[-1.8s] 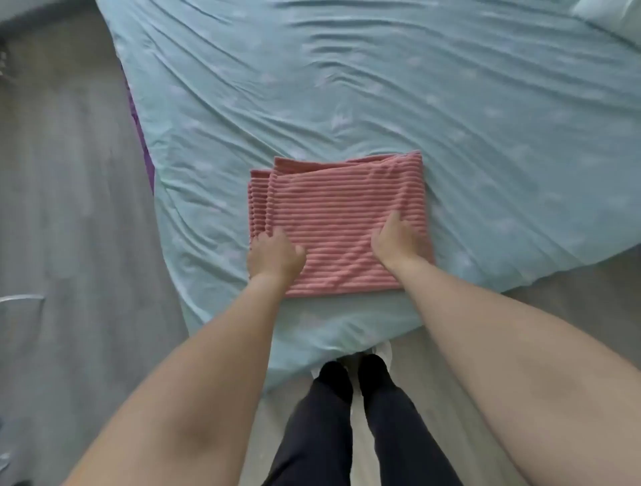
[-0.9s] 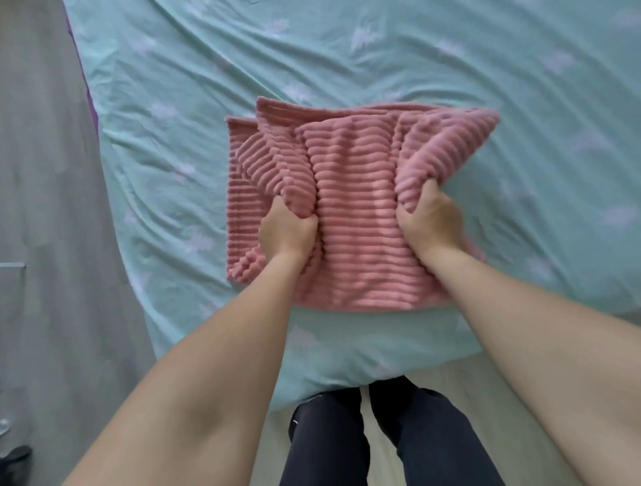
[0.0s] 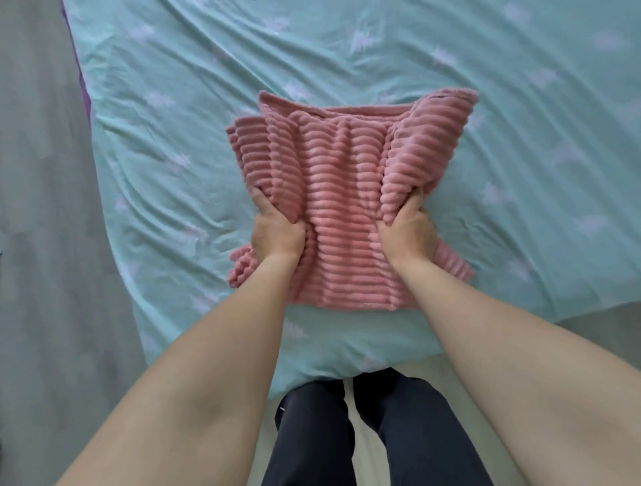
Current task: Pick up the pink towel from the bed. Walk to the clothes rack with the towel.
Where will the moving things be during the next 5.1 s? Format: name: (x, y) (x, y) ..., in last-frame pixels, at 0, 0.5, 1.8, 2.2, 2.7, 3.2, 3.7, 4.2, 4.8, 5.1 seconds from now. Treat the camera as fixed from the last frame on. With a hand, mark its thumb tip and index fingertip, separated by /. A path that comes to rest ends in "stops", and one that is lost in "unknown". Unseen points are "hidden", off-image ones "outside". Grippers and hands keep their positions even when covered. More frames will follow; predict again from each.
pink ribbed towel: (346, 205) (287, 287) hidden hidden hidden hidden hidden hidden hidden hidden
left hand: (297, 219)/(248, 191) (203, 287)/(111, 202) unknown
right hand: (381, 214)/(425, 186) (347, 245)/(400, 201) unknown

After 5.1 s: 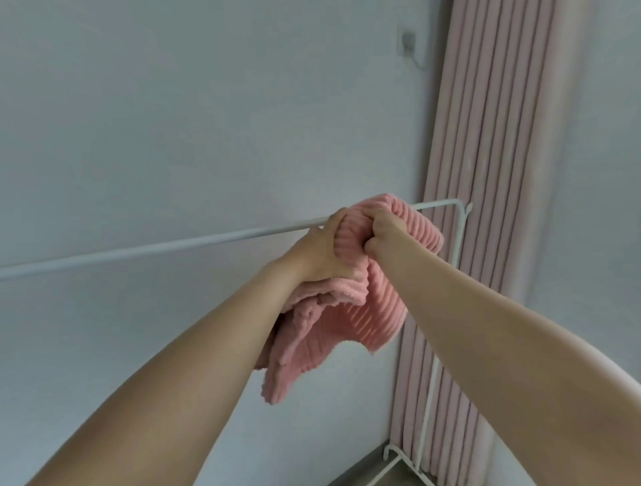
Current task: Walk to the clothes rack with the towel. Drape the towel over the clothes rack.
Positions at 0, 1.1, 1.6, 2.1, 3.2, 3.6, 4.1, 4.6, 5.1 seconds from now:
pink ribbed towel: (346, 286) (302, 271) (319, 278) (328, 252) (305, 289) (304, 308) (312, 309) (329, 304) (336, 313)
left hand: (362, 267)/(346, 213) (275, 197)/(267, 198) (282, 190)/(257, 194) (318, 213)/(290, 202) (265, 194)/(267, 198) (286, 221)/(272, 199) (279, 261)/(260, 262) (286, 284)/(282, 245) (306, 335)/(303, 303)
right hand: (362, 213)/(362, 210) (297, 209)/(295, 219) (315, 258)/(322, 240) (348, 172)/(347, 168) (341, 212)/(342, 242) (352, 245)/(345, 256) (339, 255)/(345, 261) (350, 225)/(372, 228) (363, 275)/(366, 286)

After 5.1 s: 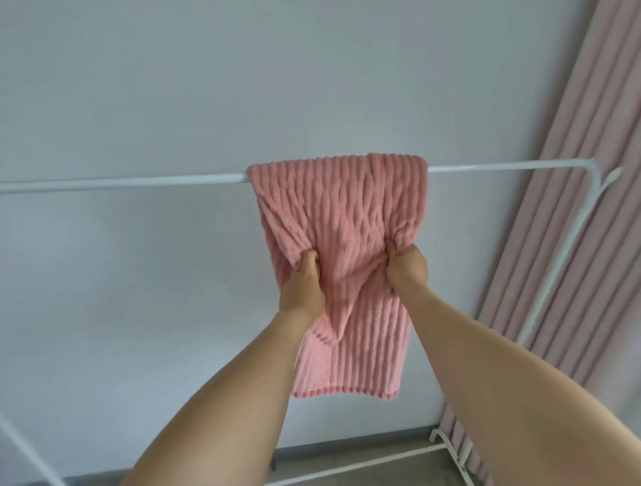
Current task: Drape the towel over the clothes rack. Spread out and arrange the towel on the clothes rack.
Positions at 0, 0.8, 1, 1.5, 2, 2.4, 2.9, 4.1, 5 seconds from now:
pink ribbed towel: (351, 273) (354, 262) (397, 260) (369, 259) (385, 263) (363, 268) (334, 256) (386, 264) (313, 249)
left hand: (309, 286)/(316, 254) (300, 162)/(293, 173) (321, 153)/(311, 171) (303, 177)/(286, 171) (311, 215)/(315, 204) (298, 230)/(294, 225) (268, 225)/(265, 231) (418, 168)/(400, 168) (292, 129)/(300, 131)
right hand: (392, 238)/(399, 253) (419, 146)/(412, 157) (471, 136)/(463, 145) (445, 173)/(456, 192) (406, 158)/(427, 154) (325, 230)/(338, 228) (294, 249)/(306, 257) (459, 149)/(475, 160) (318, 108)/(311, 136)

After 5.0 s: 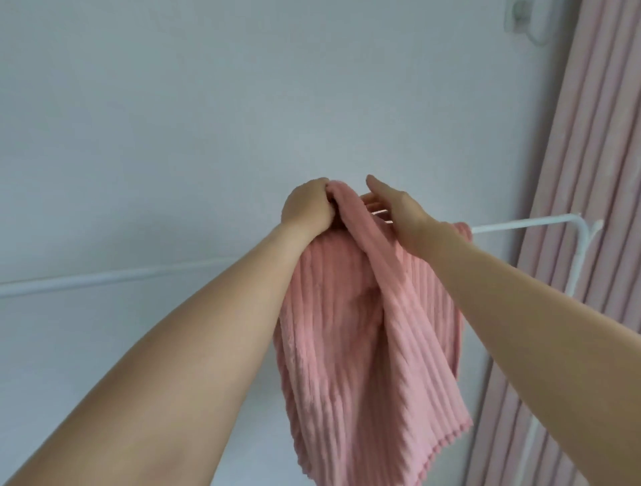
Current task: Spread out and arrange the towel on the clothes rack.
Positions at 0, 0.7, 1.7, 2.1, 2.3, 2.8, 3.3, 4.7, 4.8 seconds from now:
pink ribbed towel: (366, 336) (335, 347) (203, 407) (160, 401) (185, 397) (273, 381) (289, 374) outside (5, 453)
left hand: (327, 200)/(334, 201) (270, 249)/(276, 233) (122, 281)/(142, 214) (57, 238)/(101, 225) (78, 224)/(116, 202) (250, 260)/(228, 264) (246, 267)/(205, 273) outside/(2, 248) outside
right hand: (366, 181)/(355, 209) (399, 222)/(401, 229) (169, 195)/(167, 185) (224, 256)/(222, 229) (268, 253)/(262, 240) (340, 242)/(324, 245) (369, 247)/(368, 231) outside/(15, 318) outside/(18, 354)

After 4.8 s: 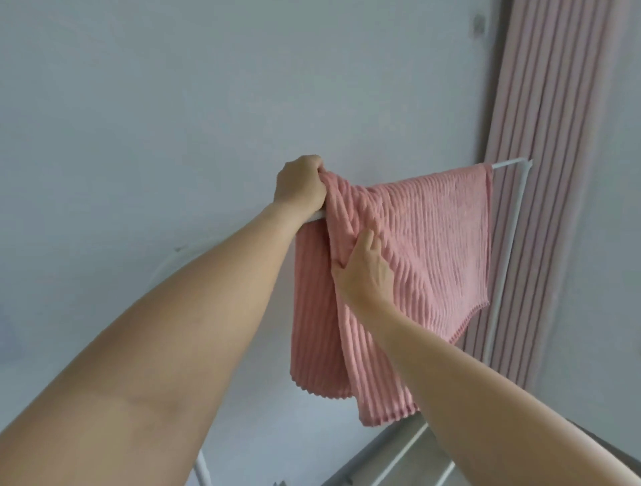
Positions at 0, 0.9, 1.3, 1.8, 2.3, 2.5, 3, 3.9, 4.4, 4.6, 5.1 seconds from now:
pink ribbed towel: (401, 276) (391, 278) (379, 284) (374, 275) (368, 280) (369, 281) (410, 275) (425, 248) (463, 232) (476, 225) (494, 226)
left hand: (308, 178)/(319, 180) (296, 298)/(283, 277) (307, 299)/(306, 297) (308, 387)/(309, 384) (295, 398)/(301, 407) (298, 403)/(308, 404) (376, 420)/(372, 428) (494, 223)/(486, 223) (471, 213)/(468, 201) (474, 219)/(467, 205) (491, 219)/(483, 213)
right hand: (336, 255)/(361, 240) (323, 269)/(329, 281) (319, 320)/(325, 333) (328, 382)/(327, 394) (313, 406)/(309, 430) (306, 398)/(304, 426) (436, 389)/(442, 384) (517, 237)/(512, 236) (468, 219)/(456, 212) (463, 207)/(460, 208) (478, 207)/(469, 201)

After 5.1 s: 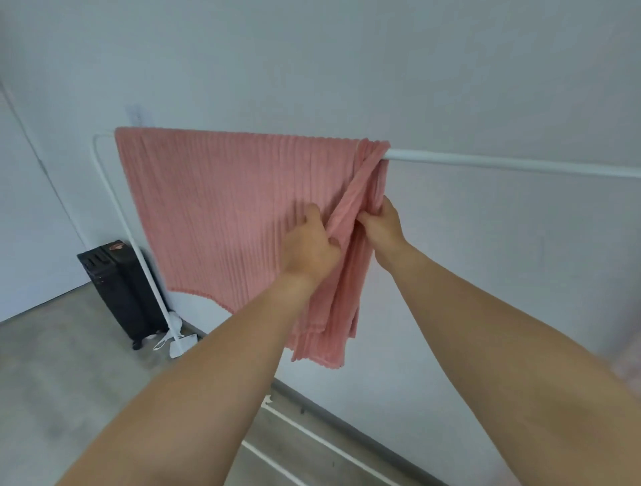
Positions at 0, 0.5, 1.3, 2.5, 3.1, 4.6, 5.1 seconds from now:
pink ribbed towel: (255, 225) (270, 230) (375, 253) (403, 249) (396, 263) (356, 251) (316, 232)
left hand: (329, 238)/(316, 219) (383, 204)/(376, 214) (625, 235)/(605, 239) outside (592, 133)/(570, 137) (369, 148)/(365, 152) (348, 142)/(373, 112)
right hand: (355, 217)/(355, 202) (406, 186)/(396, 177) outside outside outside (414, 148)/(431, 150) (366, 105)/(352, 115)

